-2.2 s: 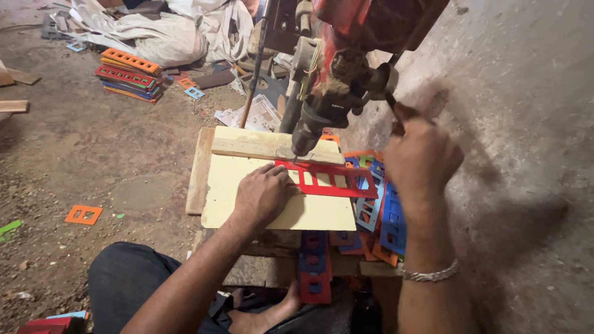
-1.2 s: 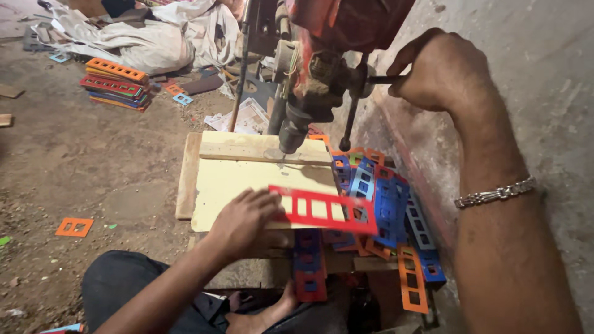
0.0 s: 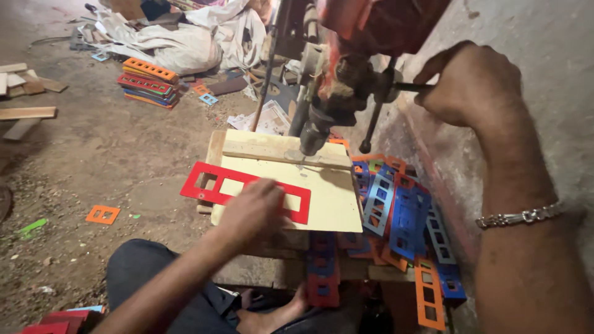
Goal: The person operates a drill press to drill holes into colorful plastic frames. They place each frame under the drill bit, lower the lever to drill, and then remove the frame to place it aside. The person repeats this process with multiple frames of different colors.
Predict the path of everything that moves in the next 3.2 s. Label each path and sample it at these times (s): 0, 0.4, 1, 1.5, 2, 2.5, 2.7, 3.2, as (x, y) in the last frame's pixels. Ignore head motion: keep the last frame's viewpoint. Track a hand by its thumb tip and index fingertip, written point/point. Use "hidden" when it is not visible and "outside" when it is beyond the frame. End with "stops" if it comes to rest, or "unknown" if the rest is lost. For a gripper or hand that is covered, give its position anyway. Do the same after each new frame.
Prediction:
red plastic frame: (246, 192) (249, 174) (262, 174) (262, 173) (261, 175) (290, 178) (292, 178) (327, 182)
left hand: (286, 220)/(281, 196) (279, 188)/(267, 183) (292, 190)/(279, 184) (292, 190)/(279, 184) (292, 192)/(276, 184) (277, 192)/(273, 181) (255, 188)/(253, 186) (302, 192)/(295, 188)
right hand: (423, 100)/(422, 82) (426, 100)/(424, 81) (419, 119)/(419, 109) (404, 129)/(402, 121) (415, 104)/(420, 92) (426, 98)/(417, 83) (431, 94)/(416, 83) (421, 108)/(418, 93)

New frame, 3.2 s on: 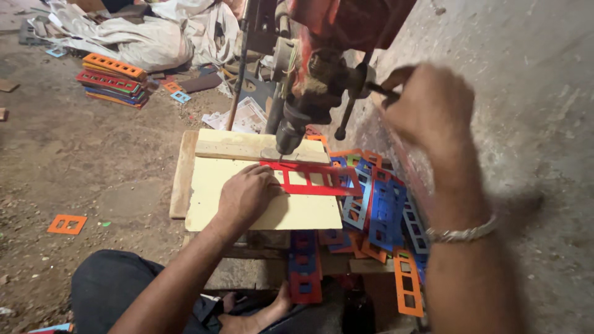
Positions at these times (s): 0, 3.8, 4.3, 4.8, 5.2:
red plastic frame: (305, 178) (373, 213) stops
left hand: (280, 189)/(273, 186) (266, 190)/(258, 188) (268, 189)/(260, 184) (267, 189)/(258, 184) (269, 197)/(253, 188)

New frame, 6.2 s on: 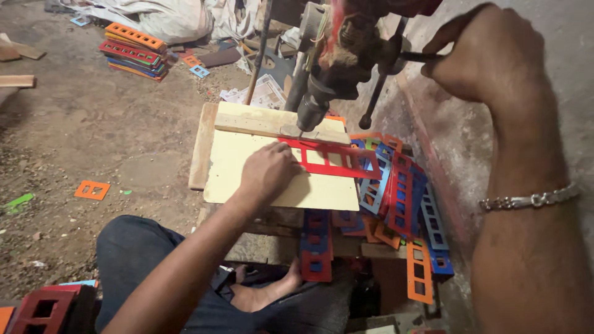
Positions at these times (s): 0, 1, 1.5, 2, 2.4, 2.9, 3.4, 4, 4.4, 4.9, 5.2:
red plastic frame: (325, 158) (329, 157) (330, 161) (275, 267) (194, 167) (249, 164) (247, 147) (258, 149) (258, 149) (259, 148) (273, 151)
left hand: (298, 168)/(289, 164) (303, 168)/(291, 162) (307, 177)/(294, 169) (242, 267)/(240, 260) (242, 205)/(255, 181) (277, 198)/(275, 186) (281, 165)/(275, 164) (290, 165)/(284, 164) (291, 166)/(283, 164) (290, 163)/(280, 159) (300, 176)/(287, 164)
right hand: (435, 71)/(440, 54) (409, 102)/(411, 88) (436, 69)/(440, 45) (433, 69)/(437, 48) (433, 69)/(439, 48) (433, 71)/(438, 50) (437, 70)/(438, 45) (426, 86)/(425, 70) (411, 102)/(409, 93) (413, 83)/(420, 75) (433, 70)/(437, 49)

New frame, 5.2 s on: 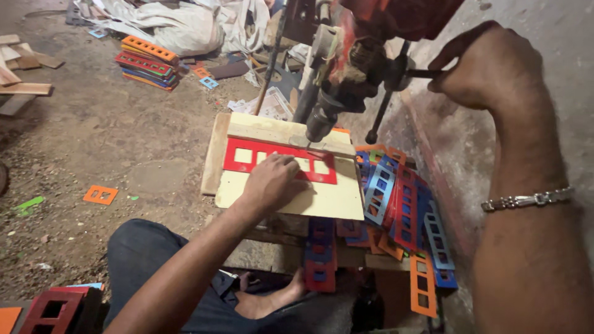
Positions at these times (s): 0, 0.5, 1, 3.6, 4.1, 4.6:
red plastic frame: (280, 161) (299, 166) (333, 170) (370, 213) stops
dark red-brown plastic frame: (51, 315) (51, 315) (51, 315) (45, 309) (252, 179) (263, 161)
drill press feed lever: (405, 72) (402, 74) (401, 75) hidden hidden (387, 89)
left hand: (307, 186)/(295, 174) (265, 175)/(260, 176) (306, 179)/(299, 173) (70, 315)/(42, 306) (267, 196)/(268, 169) (280, 177)/(277, 174)
right hand: (437, 88)/(441, 69) (440, 92)/(438, 75) (435, 98)/(433, 81) unknown

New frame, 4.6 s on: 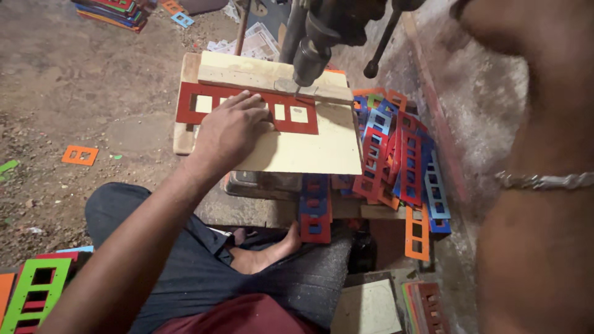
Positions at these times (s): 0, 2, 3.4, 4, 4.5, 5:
dark red-brown plastic frame: (247, 109) (311, 115) (281, 128) (238, 214) (9, 135) (216, 118)
drill press feed lever: (401, 6) outside hidden hidden outside outside
left hand: (269, 127)/(266, 123) (278, 129)/(270, 125) (304, 124)/(290, 110) (264, 189)/(272, 173) (147, 144)/(165, 130) (277, 155)/(269, 131)
right hand: (465, 25)/(461, 9) (462, 2)/outside unknown

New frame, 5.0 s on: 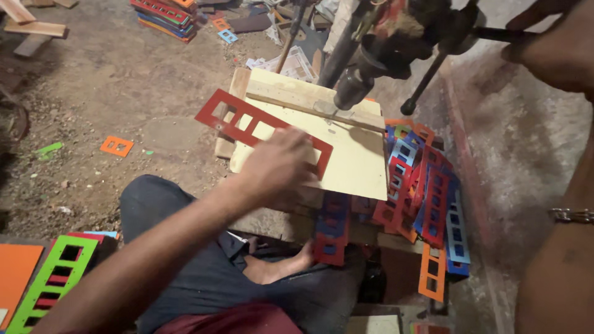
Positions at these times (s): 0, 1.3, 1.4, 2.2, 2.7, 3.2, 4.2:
dark red-brown plastic frame: (264, 135) (286, 128) (282, 122) (284, 121) (284, 119) (317, 130) (359, 139)
left hand: (307, 176)/(302, 152) (313, 146)/(311, 141) (315, 143)/(311, 138) (324, 143)/(312, 138) (323, 141)/(312, 136) (330, 140)/(326, 132) (330, 146)/(319, 138)
right hand: (490, 42)/(504, 19) (504, 57)/(516, 34) (506, 60)/(516, 38) (485, 83)/(485, 84) (480, 76)/(480, 69) (512, 48)/(522, 28) (485, 82)/(489, 72)

